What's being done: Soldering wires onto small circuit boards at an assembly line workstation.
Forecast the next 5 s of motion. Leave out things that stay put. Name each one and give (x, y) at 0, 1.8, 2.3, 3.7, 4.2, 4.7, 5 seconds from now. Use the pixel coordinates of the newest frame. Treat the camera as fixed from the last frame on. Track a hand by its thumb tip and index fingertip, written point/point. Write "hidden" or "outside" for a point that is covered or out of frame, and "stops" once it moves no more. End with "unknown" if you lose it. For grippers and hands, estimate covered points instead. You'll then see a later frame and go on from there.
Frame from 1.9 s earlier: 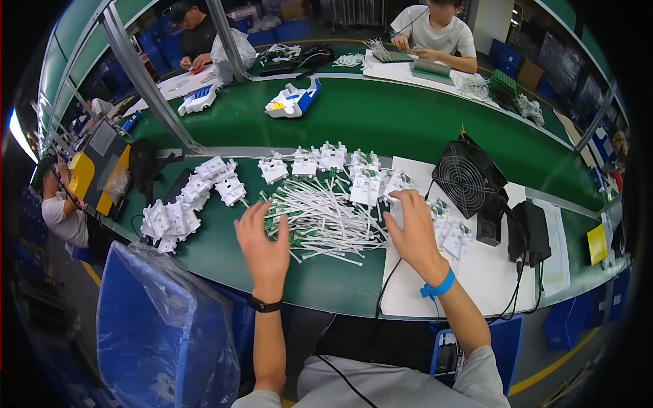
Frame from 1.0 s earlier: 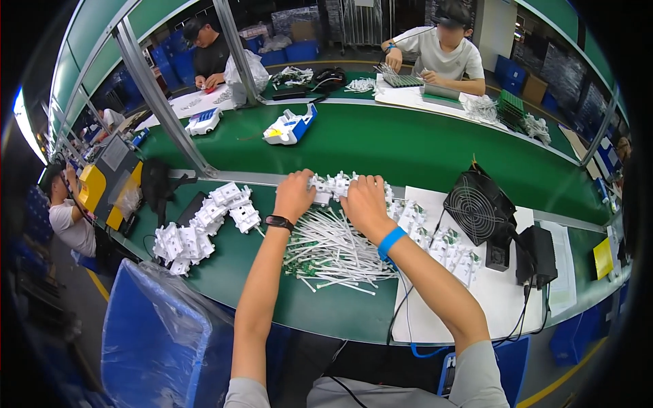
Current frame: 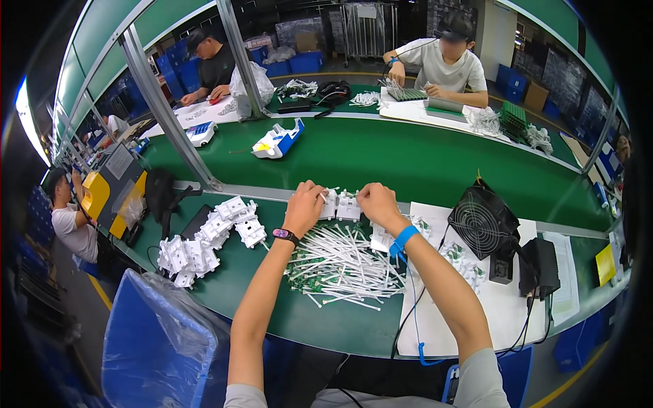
bunch of white wired plastic modules: (326, 204) (352, 210) (350, 217) (309, 187) (301, 187) (307, 190) (310, 192)
bunch of white wired plastic modules: (350, 206) (396, 200) hidden (377, 196) (359, 203) (368, 208) (368, 208)
left hand: (322, 194)/(323, 192) (346, 180)/(349, 194) (351, 196)/(349, 180) (287, 166)/(290, 162) (276, 170)/(279, 164) (284, 170)/(287, 167) (289, 171)/(293, 169)
right hand: (359, 196)/(359, 199) (404, 173)/(406, 174) (350, 197)/(346, 192) (376, 171)/(376, 178) (367, 198)/(369, 198) (403, 211)/(415, 206) (402, 236)/(429, 227)

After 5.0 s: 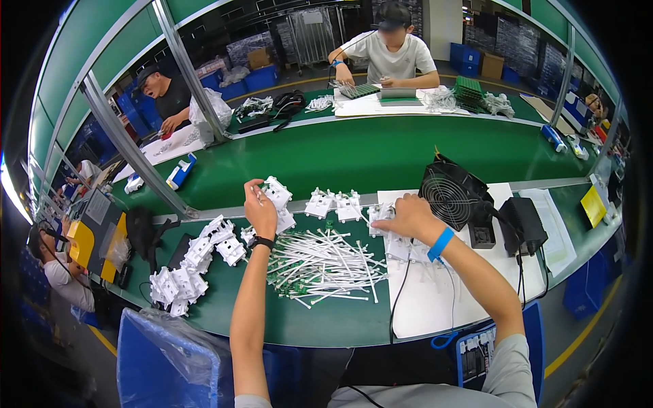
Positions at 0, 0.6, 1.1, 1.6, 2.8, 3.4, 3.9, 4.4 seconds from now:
bunch of white wired plastic modules: (278, 201) (277, 201) (280, 201) (273, 201) (264, 205) stops
white plastic module with circuit board: (382, 217) (384, 211) (381, 168) (323, 197) (291, 210) stops
left hand: (255, 185)/(259, 182) (256, 187)/(259, 184) (258, 189)/(261, 185) (247, 189)/(250, 185) (236, 193)/(242, 188) (238, 196)/(244, 192) (240, 195)/(246, 191) (243, 194)/(250, 190)
right hand: (376, 224)/(401, 210) (378, 227)/(389, 190) (369, 180)/(387, 147) (319, 216)/(326, 171) (379, 226)/(392, 220) (379, 219)/(385, 216) (384, 195)/(385, 194) (370, 197)/(367, 195)

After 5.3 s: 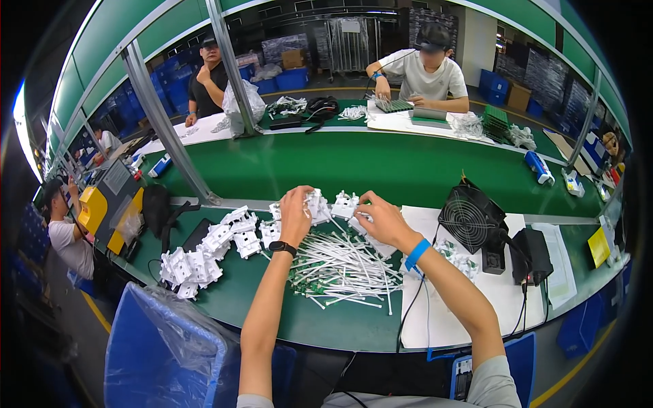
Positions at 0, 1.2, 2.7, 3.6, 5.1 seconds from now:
bunch of white wired plastic modules: (315, 207) (317, 207) (317, 206) (306, 193) (517, 390)
bunch of white wired plastic modules: (353, 212) (350, 208) (364, 215) (372, 192) outside
left hand: (301, 202)/(307, 189) (303, 205)/(310, 189) (299, 194)/(303, 182) (279, 161)/(287, 157) (529, 352)/(533, 352)
right hand: (362, 217)/(359, 212) (340, 229)/(346, 225) (353, 183)/(353, 192) (368, 145)/(368, 155) (515, 407)/outside

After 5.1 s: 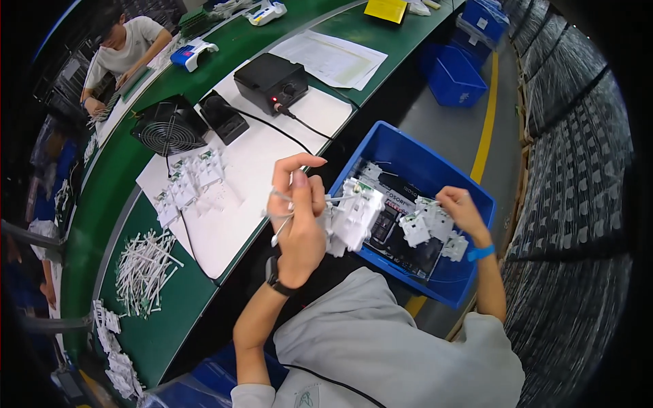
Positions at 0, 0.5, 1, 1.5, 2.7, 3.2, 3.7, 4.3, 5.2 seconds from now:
bunch of white wired plastic modules: (352, 215) (349, 216) (338, 213) (339, 215) (334, 218) (329, 221) stops
bunch of white wired plastic modules: (431, 225) (406, 230) (381, 218) (387, 218) (389, 214) (391, 213) (390, 209) (387, 222) (372, 219)
left hand: (299, 171)/(315, 163) (313, 196)/(326, 191) (302, 196)/(315, 192) (298, 198)/(309, 194) (295, 203)/(307, 201) (289, 207)/(302, 204) unknown
right hand: (436, 196)/(436, 205) (401, 219)/(405, 222) (382, 215)/(385, 213) (370, 250)/(377, 239) (366, 234)/(366, 217) (367, 238)/(367, 220) (379, 217)/(384, 204) (385, 229)/(391, 218) (374, 217)/(374, 205)

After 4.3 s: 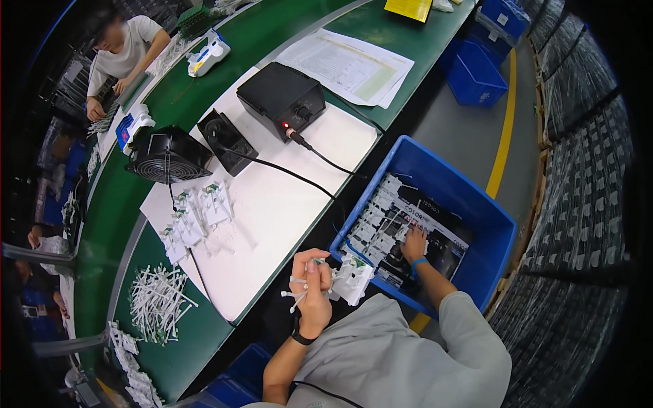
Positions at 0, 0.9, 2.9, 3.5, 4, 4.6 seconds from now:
bunch of white wired plastic modules: (350, 279) (351, 279) (363, 276) (366, 273) (359, 269) (358, 271)
bunch of white wired plastic modules: (405, 235) (391, 231) (418, 245) (415, 218) (408, 219) (407, 220)
left hand: (311, 259)/(325, 253) (317, 258)/(332, 253) (327, 255)/(342, 251) (330, 251)/(345, 249) (323, 249)/(337, 246) (322, 250)/(336, 247)
right hand: (403, 243)/(410, 232) (393, 231)/(393, 219) (421, 243)/(431, 231) (418, 214)/(427, 206) (396, 218)/(400, 217) (397, 220)/(400, 218)

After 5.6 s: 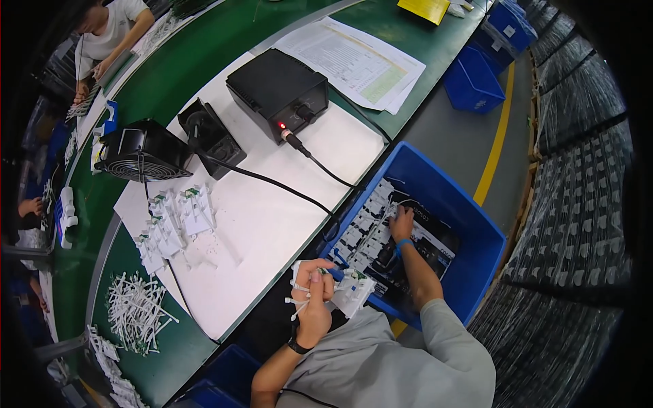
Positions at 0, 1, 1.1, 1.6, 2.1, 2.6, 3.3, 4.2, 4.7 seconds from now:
right hand: (391, 218)/(398, 206) (382, 223)/(385, 217) (382, 223)/(385, 217) (381, 223)/(384, 221) (385, 221)/(387, 216) (383, 225)/(386, 221) (382, 218)/(382, 212) (377, 234)/(383, 224) (373, 230)/(381, 226)

